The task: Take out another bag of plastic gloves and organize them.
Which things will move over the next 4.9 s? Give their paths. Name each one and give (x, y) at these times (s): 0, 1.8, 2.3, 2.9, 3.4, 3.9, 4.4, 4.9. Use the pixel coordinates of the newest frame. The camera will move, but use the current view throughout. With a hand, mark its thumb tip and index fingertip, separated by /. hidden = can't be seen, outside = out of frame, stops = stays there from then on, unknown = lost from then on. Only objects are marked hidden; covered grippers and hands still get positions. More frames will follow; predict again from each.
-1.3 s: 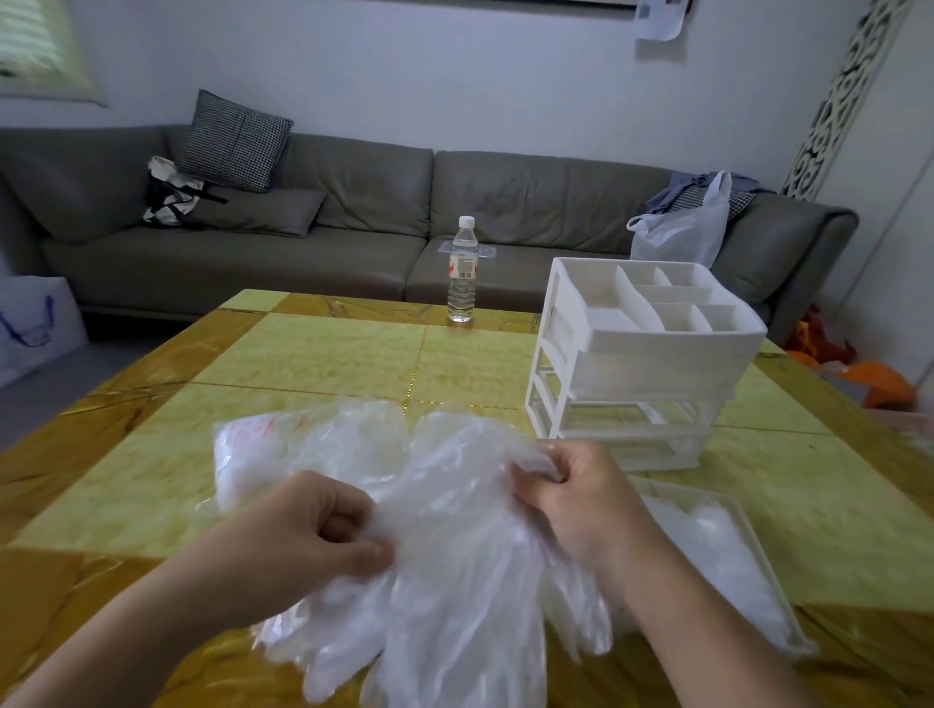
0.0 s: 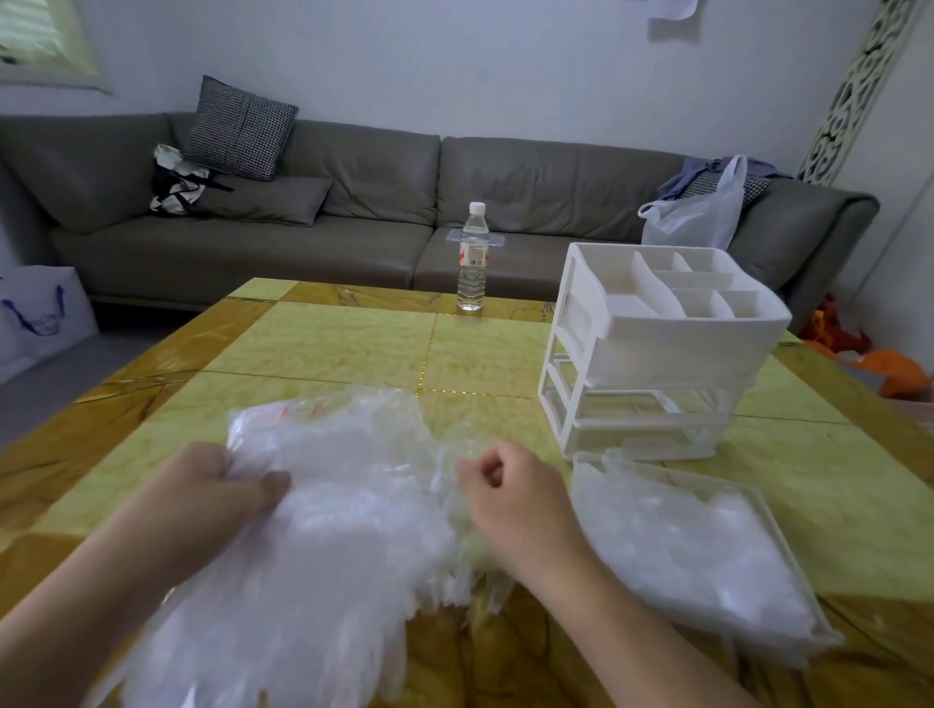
bunch of clear plastic gloves: (299, 562) (401, 582) (434, 551) (447, 572) (458, 560) (463, 558) (454, 579) (439, 568)
right hand: (465, 461)/(470, 484) (407, 531)/(405, 439) (510, 449)/(515, 412) (485, 471)/(520, 500) (526, 436)/(529, 455) (534, 437)/(553, 468) (479, 453)/(486, 461) (498, 484)/(501, 481)

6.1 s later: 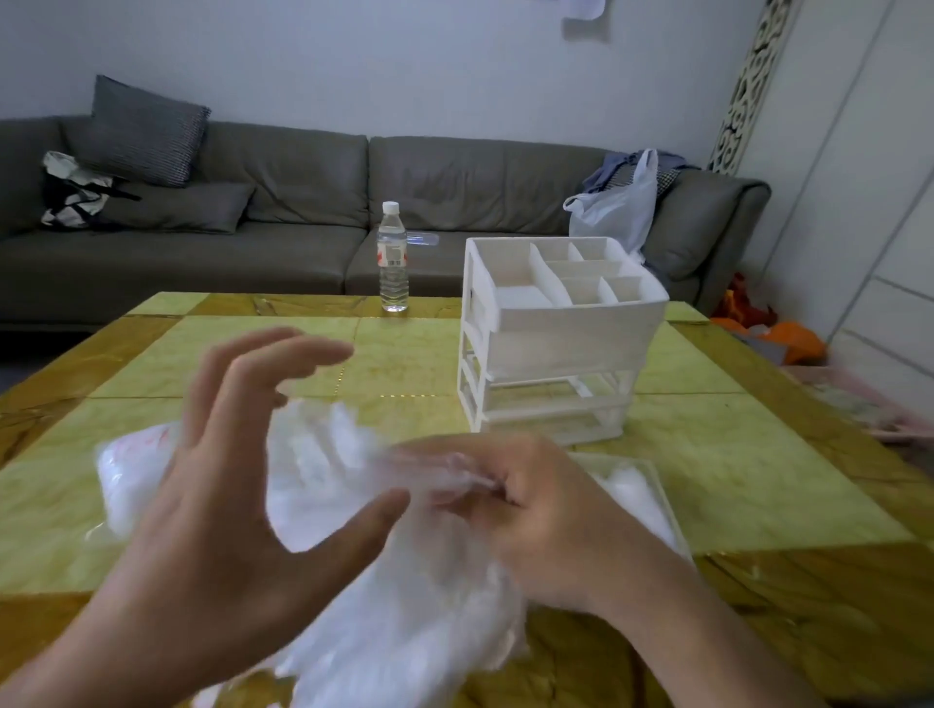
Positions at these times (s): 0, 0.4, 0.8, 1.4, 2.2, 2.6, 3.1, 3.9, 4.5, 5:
bunch of clear plastic gloves: (394, 569) (502, 582) (600, 482) (631, 524) (600, 521) (594, 518) (587, 520) (578, 502) (597, 568) (587, 513)
left hand: (407, 508)/(363, 370) (431, 536)/(420, 510) (587, 412)/(582, 334) (601, 538)/(573, 463) (596, 555)/(561, 477) (602, 543)/(555, 477) (578, 541)/(554, 464) (576, 561)/(563, 549) (564, 511)/(575, 473) (554, 508)/(512, 477)
right hand: (456, 491)/(390, 458) (516, 510)/(462, 481) (641, 456)/(634, 456) (662, 489)/(671, 501) (605, 516)/(621, 511) (627, 576)/(616, 479) (576, 565)/(558, 461) (589, 567)/(606, 447) (573, 547)/(569, 493) (604, 564)/(605, 455)

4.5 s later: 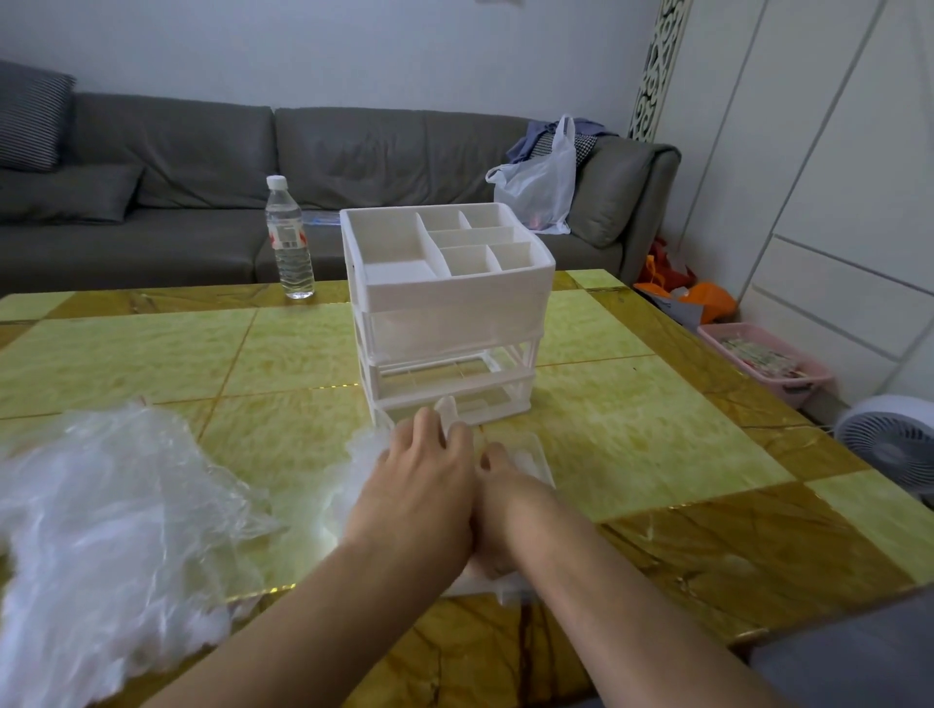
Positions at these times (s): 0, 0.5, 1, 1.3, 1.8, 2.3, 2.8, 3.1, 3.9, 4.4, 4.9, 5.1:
bunch of clear plastic gloves: (460, 562) (460, 501) (436, 511) stops
bunch of clear plastic gloves: (124, 533) (124, 533) (124, 533) (124, 533) outside (42, 560) (89, 558) (114, 535) (183, 521) (90, 551) (127, 534) (141, 542)
left hand: (444, 501)/(458, 458) (446, 496)/(406, 466) (358, 457)/(390, 418) (70, 487)/(21, 506) (71, 504)/(30, 537) (131, 584)/(171, 580) (168, 574)/(227, 547) (183, 661)/(209, 545) (123, 596)/(144, 496) (158, 549)/(193, 507) (219, 645)/(277, 568) (234, 670)/(293, 573)
right hand: (468, 534)/(467, 477) (497, 548)/(500, 433) (496, 483)/(463, 456) (434, 471)/(405, 485) (356, 505)/(322, 523) (223, 446)/(235, 507) (164, 529)/(267, 495) (269, 515)/(272, 485) (355, 480)/(314, 461) (284, 511)/(276, 485) (282, 455)/(269, 496) (291, 428)/(300, 495)

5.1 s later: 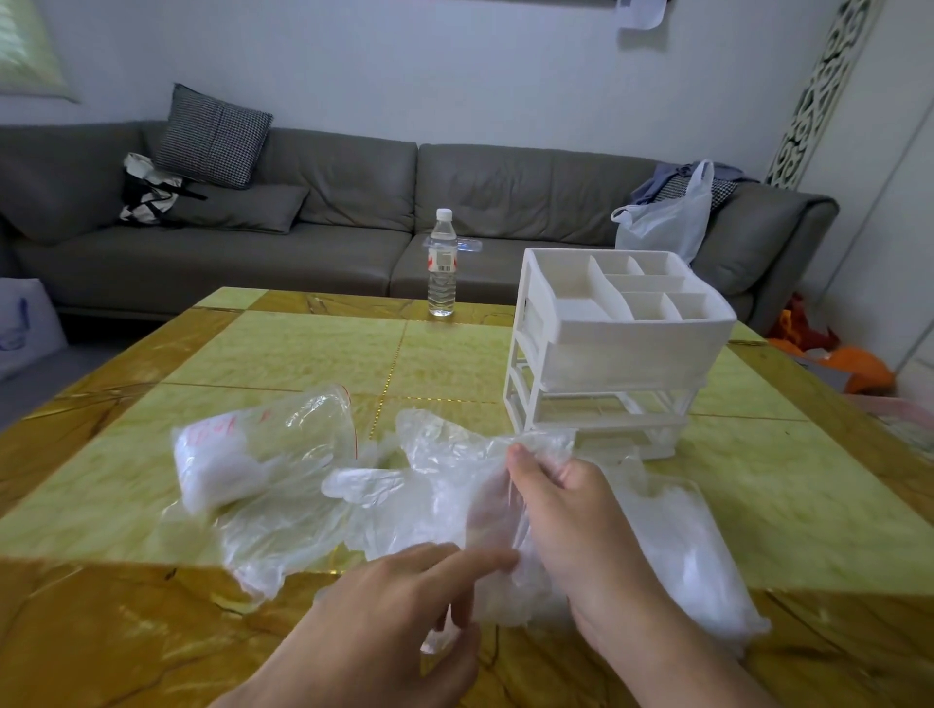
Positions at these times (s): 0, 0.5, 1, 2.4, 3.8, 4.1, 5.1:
bunch of clear plastic gloves: (452, 511) (442, 548) (419, 581) (396, 609) (518, 467) (508, 451) (398, 481)
single clear plastic glove: (280, 533) (280, 533) (280, 533) hidden (334, 493) (325, 474) hidden
left hand: (478, 635)/(530, 564) (421, 499)/(410, 427) (413, 500)/(422, 485) (434, 500)/(438, 457) (296, 531)/(291, 548) (306, 440)/(328, 461) (487, 552)/(465, 468)
right hand: (511, 437)/(502, 497) (480, 508)/(473, 491) (475, 548)/(456, 503) (441, 556)/(430, 566) (577, 459)/(563, 470) (550, 454)/(563, 469) (438, 486)/(460, 540)

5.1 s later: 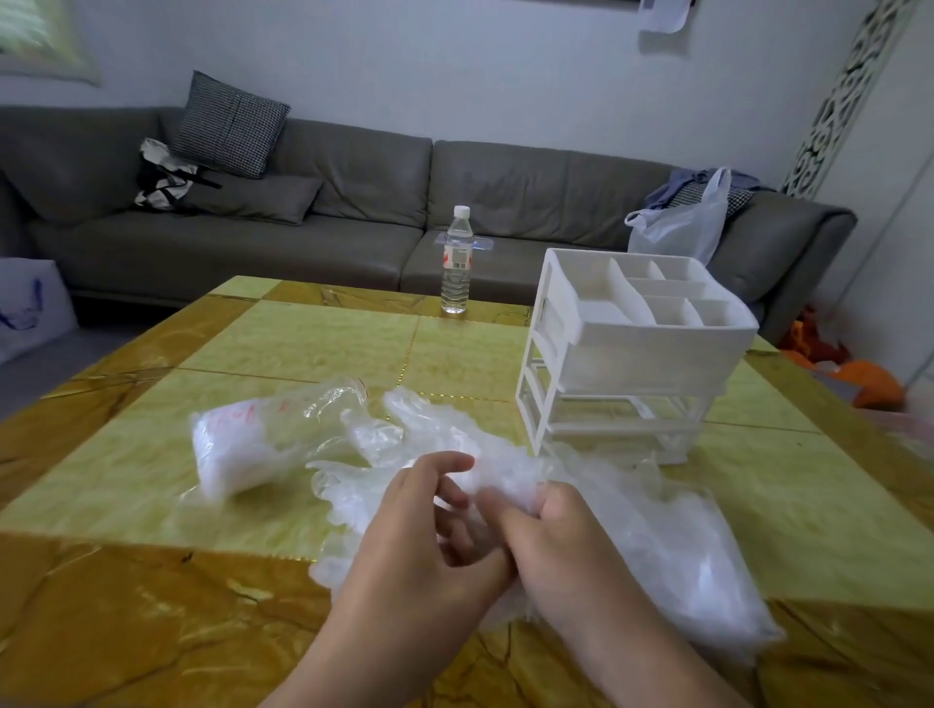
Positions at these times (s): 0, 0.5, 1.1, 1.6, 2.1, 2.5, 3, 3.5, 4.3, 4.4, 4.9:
bunch of clear plastic gloves: (423, 474) (467, 612) (401, 572) (460, 600) (490, 553) (568, 433) (639, 546) (661, 553) (627, 538) (632, 537) (628, 545)
left hand: (510, 549)/(490, 464) (497, 637)/(513, 507) (391, 437)/(374, 470) (444, 569)/(434, 535) (460, 511)/(455, 494) (449, 433)/(445, 416) (723, 423)/(755, 434) (651, 585)/(630, 484) (684, 599)/(628, 515) (686, 598)/(632, 503) (619, 527)/(621, 496)
right hand: (462, 481)/(481, 536) (515, 561)/(484, 603) (506, 532)/(509, 536) (503, 521)/(513, 531) (527, 492)/(530, 490) (657, 428)/(639, 416) (679, 500)/(691, 517) (692, 522)/(707, 536) (662, 520)/(662, 533) (657, 549)/(651, 516) (654, 594)/(627, 499)

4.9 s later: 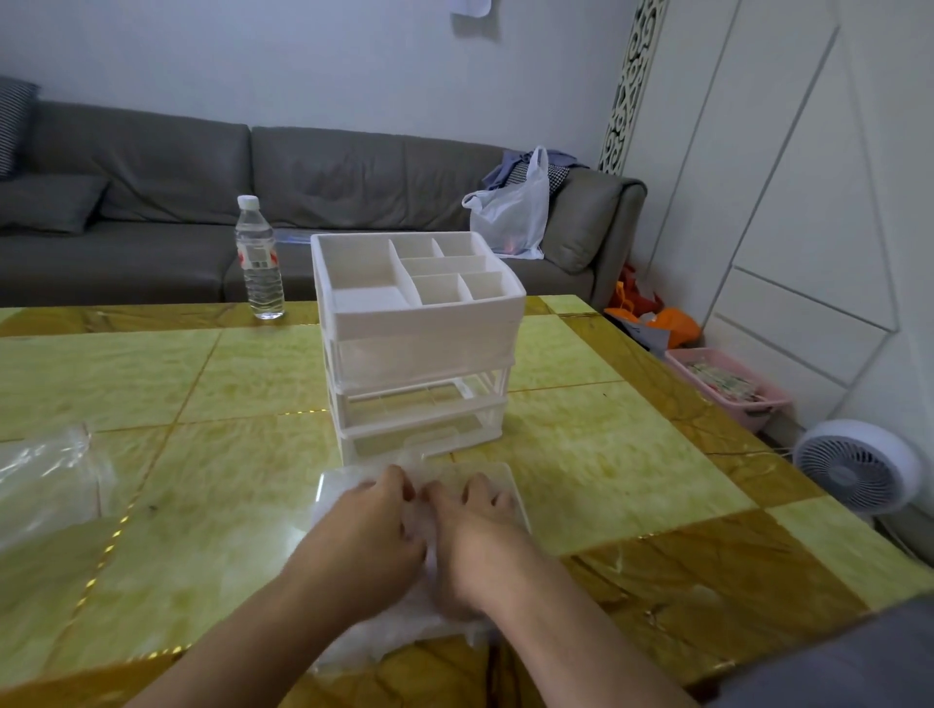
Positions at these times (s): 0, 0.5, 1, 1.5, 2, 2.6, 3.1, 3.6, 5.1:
left hand: (409, 529)/(413, 493) (425, 558)/(386, 491) (413, 539)/(417, 487) (400, 561)/(395, 553) (410, 575)/(400, 515) (430, 548)/(405, 495) (423, 551)/(396, 508) (352, 499)/(386, 469) (348, 487)/(374, 444)
right hand: (452, 589)/(426, 494) (444, 581)/(443, 476) (405, 574)/(405, 487) (444, 580)/(403, 488) (416, 601)/(407, 509) (441, 586)/(408, 493) (446, 581)/(449, 502) (486, 495)/(451, 477) (507, 494)/(473, 453)

